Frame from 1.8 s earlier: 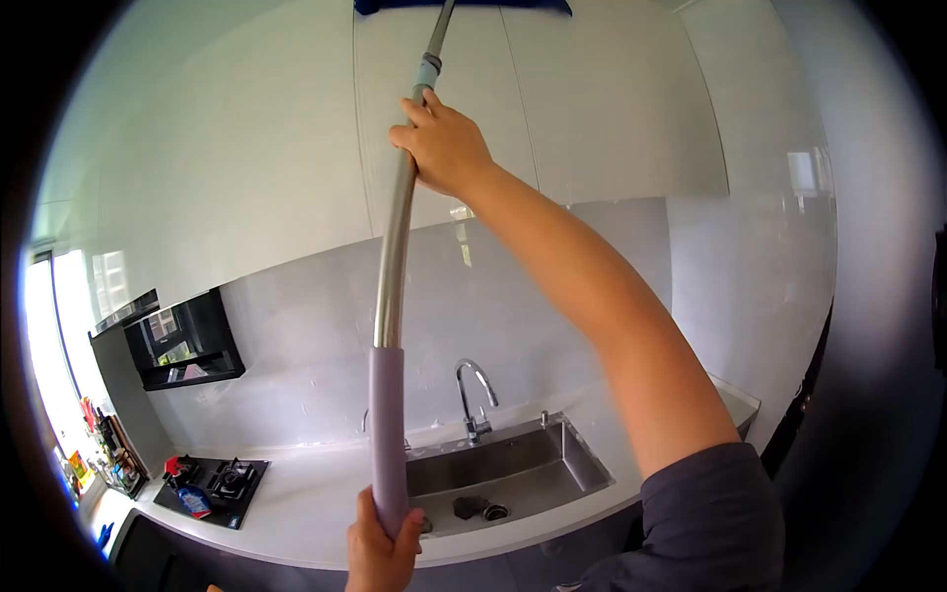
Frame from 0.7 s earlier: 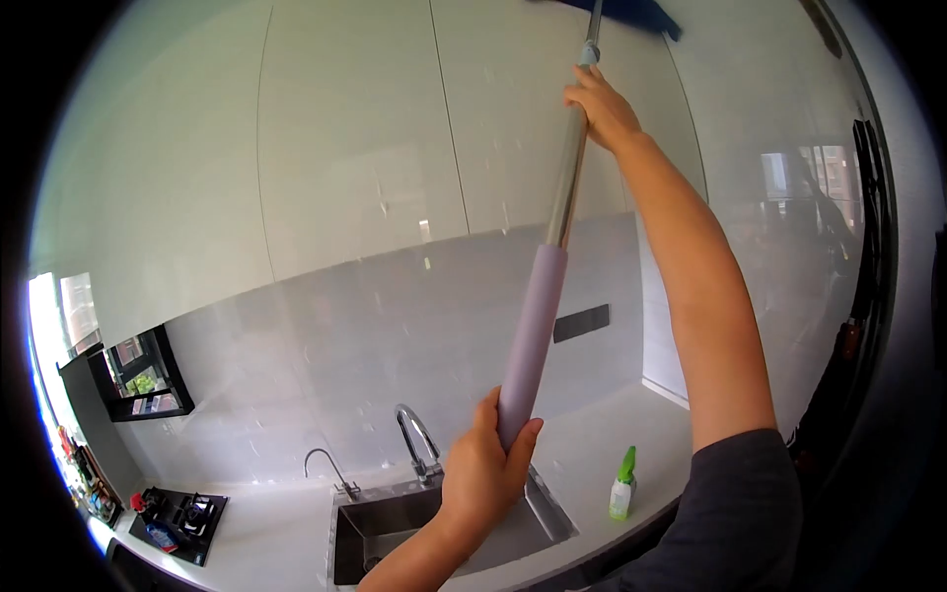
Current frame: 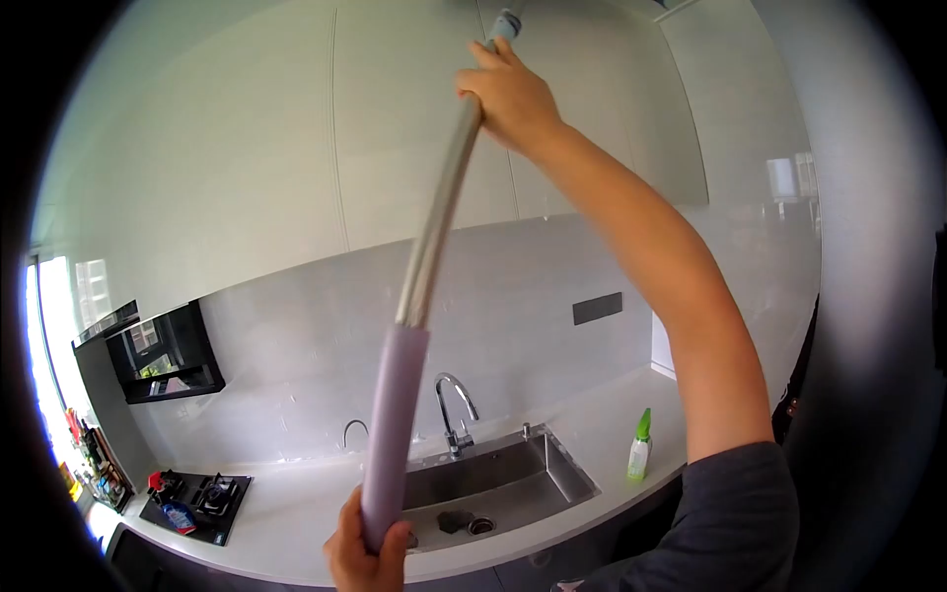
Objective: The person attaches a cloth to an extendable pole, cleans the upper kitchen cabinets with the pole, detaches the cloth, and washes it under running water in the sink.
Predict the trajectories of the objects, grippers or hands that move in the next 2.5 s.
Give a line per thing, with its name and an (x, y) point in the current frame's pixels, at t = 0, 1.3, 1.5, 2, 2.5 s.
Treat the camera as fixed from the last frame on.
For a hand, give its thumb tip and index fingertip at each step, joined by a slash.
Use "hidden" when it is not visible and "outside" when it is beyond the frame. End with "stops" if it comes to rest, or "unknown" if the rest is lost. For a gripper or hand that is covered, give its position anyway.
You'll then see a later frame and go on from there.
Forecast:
extendable metal pole with lilac grip: (441, 215) (365, 225) (331, 250) (271, 286) (223, 266)
dark blue cloth: hidden outside outside outside (304, 17)
left hand: (393, 522)/(364, 488) (350, 553)/(313, 520) (338, 587)/(300, 555) outside/(274, 566) (253, 556)/(230, 525)
right hand: (474, 98)/(469, 98) (417, 96)/(410, 95) (387, 88)/(379, 88) (312, 170)/(307, 169) (270, 148)/(266, 149)

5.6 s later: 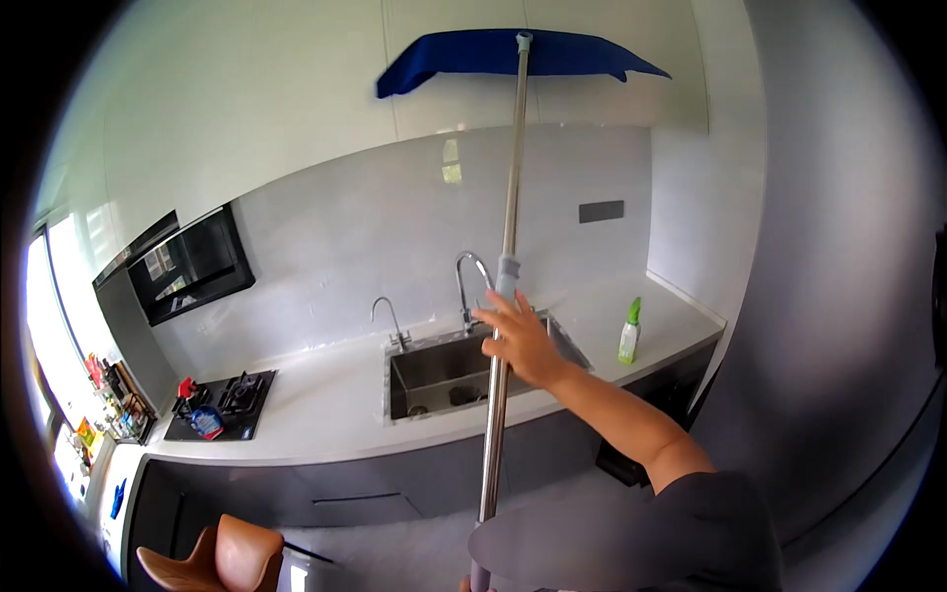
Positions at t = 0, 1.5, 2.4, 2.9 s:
extendable metal pole with lilac grip: (503, 311) hidden (619, 158) (580, 232)
dark blue cloth: (518, 53) hidden hidden (649, 112)

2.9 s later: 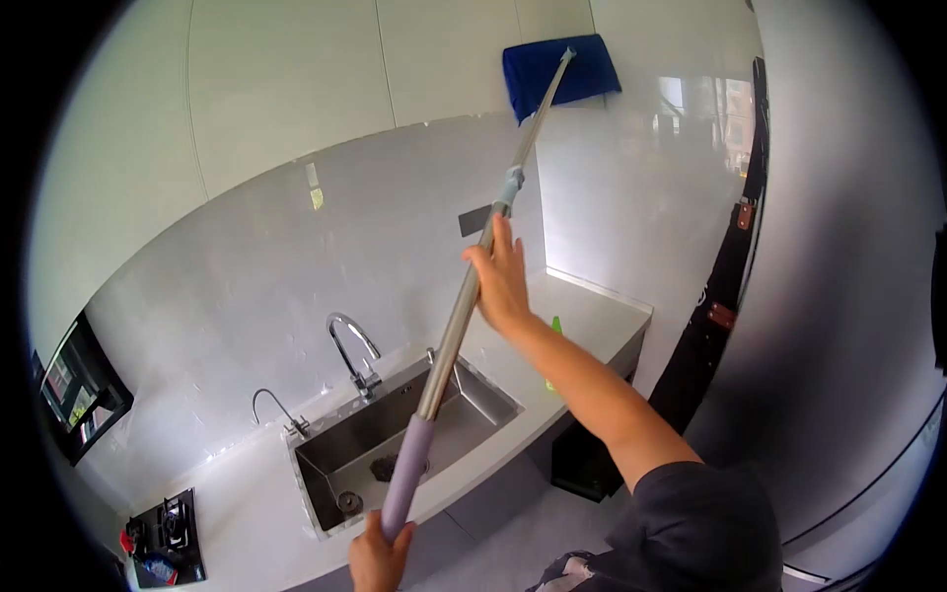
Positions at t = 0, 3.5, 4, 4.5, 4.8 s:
extendable metal pole with lilac grip: (472, 281) (448, 480) (477, 411) (500, 356) (530, 340)
dark blue cloth: (559, 71) (556, 95) (562, 127) (565, 148) (612, 140)
left hand: (414, 528)/(387, 525) outside unknown
right hand: (475, 267)/(474, 261) (431, 574)/(428, 577) unknown

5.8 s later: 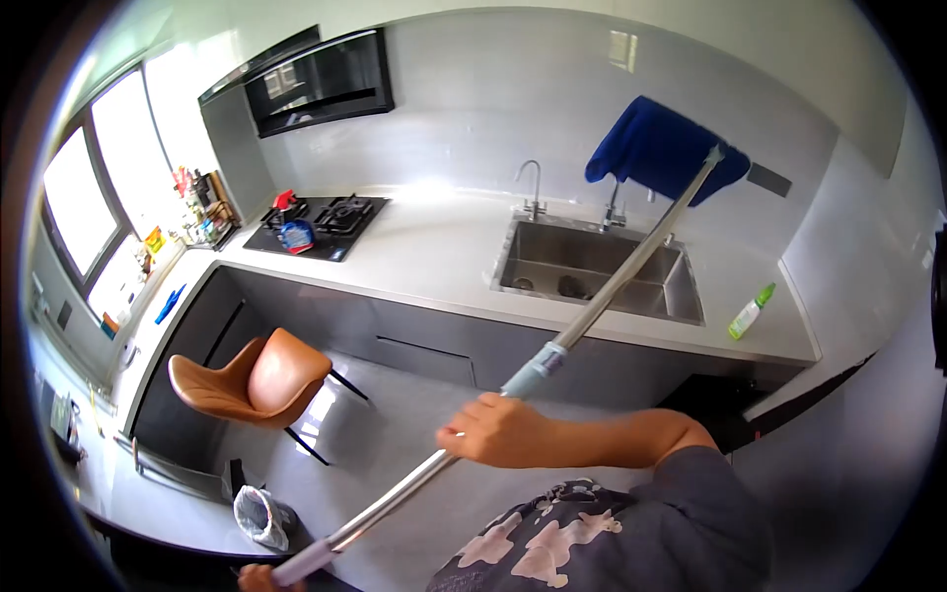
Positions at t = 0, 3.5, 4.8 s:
extendable metal pole with lilac grip: (533, 373) (413, 197) (314, 178)
dark blue cloth: (663, 152) (309, 373) (321, 355)
left hand: (292, 570)/(268, 564) (354, 409)/(353, 405) (310, 342)/(313, 333)
right hand: (461, 438)/(462, 434) (419, 22)/(419, 38) (316, 65)/(327, 68)

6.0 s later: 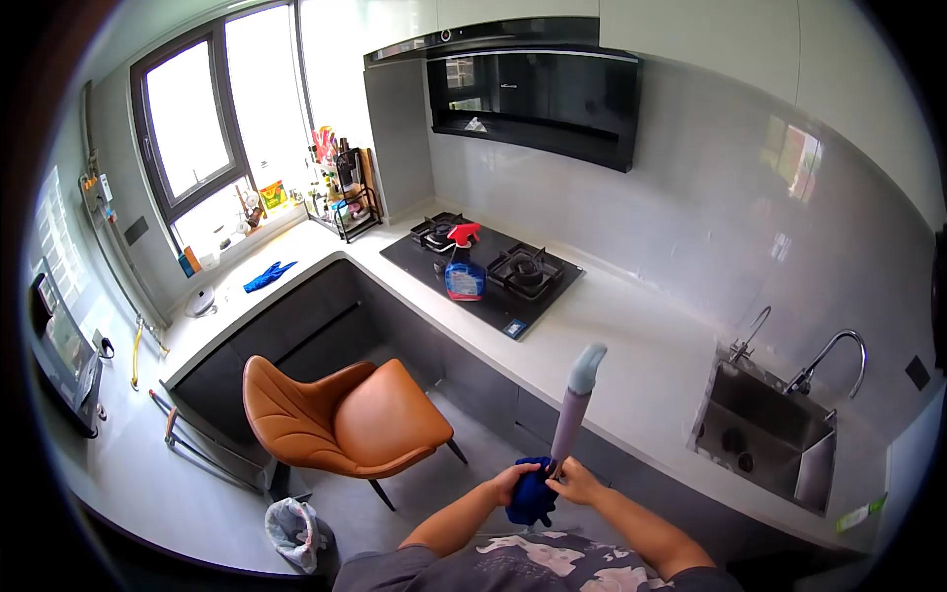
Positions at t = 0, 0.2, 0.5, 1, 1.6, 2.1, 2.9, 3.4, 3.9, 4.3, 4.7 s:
extendable metal pole with lilac grip: (565, 437) (569, 437) (568, 434) (585, 414) (532, 433) (561, 390) (578, 393) stops
dark blue cloth: (531, 493) (538, 487) (544, 475) (563, 454) (469, 338) (383, 457) (538, 460) (816, 441) (815, 428) (826, 424) (829, 423)
left hand: (539, 464)/(554, 477) (544, 459)/(558, 470) (549, 440)/(566, 452) (566, 402)/(587, 406) (382, 239)/(422, 221) (363, 424)/(381, 417) (537, 442)/(548, 436) (814, 403)/(816, 398) (824, 410)/(825, 420) stops
right hand: (548, 484)/(551, 473) (562, 473)/(564, 458) (572, 470)/(564, 461) (557, 465)/(544, 461) (520, 427)/(532, 425) (550, 385)/(564, 384) (607, 471)/(617, 464) (791, 511)/(789, 507) (833, 466)/(839, 460) (831, 403)/(831, 389) (817, 386)/(812, 374)

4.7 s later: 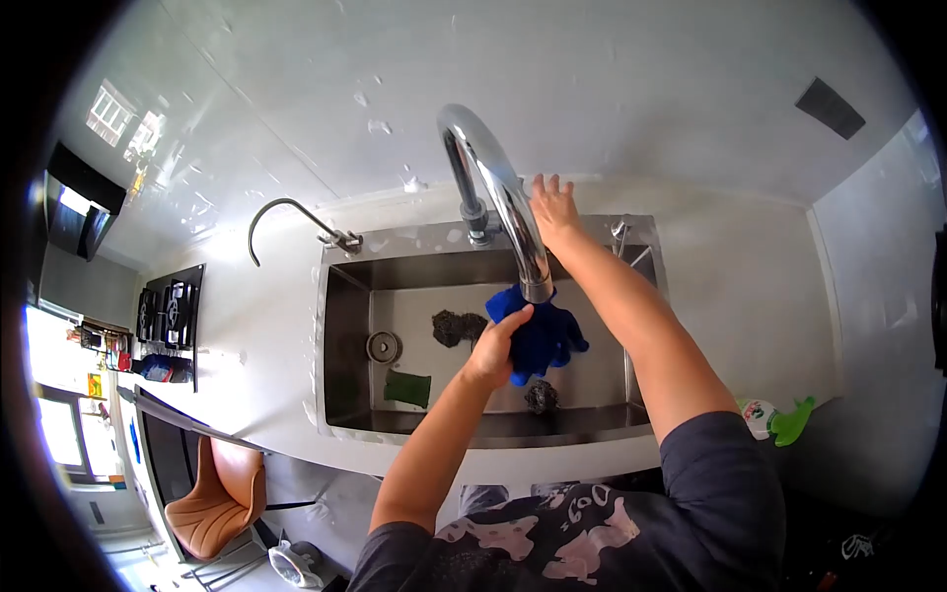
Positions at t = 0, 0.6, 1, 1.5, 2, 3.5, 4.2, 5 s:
dark blue cloth: (539, 333) (515, 343) (525, 348) (528, 322) (541, 339) (546, 341) (520, 352) (527, 365)
chrome faucet lever: (518, 207) (507, 224) stops
left hand: (528, 308)/(544, 304) (512, 310)/(519, 301) (506, 291)/(538, 301) (540, 311)/(526, 297) (523, 340)/(520, 311) (538, 321)/(556, 324) (518, 323)/(533, 329) (482, 360)/(471, 351)
right hand: (536, 205)/(514, 189) (556, 304)/(548, 299) (511, 327)/(516, 317) (519, 324)/(533, 329) (542, 328)/(534, 309) (532, 318)/(550, 306) (507, 367)/(516, 358) (534, 344)/(537, 335)

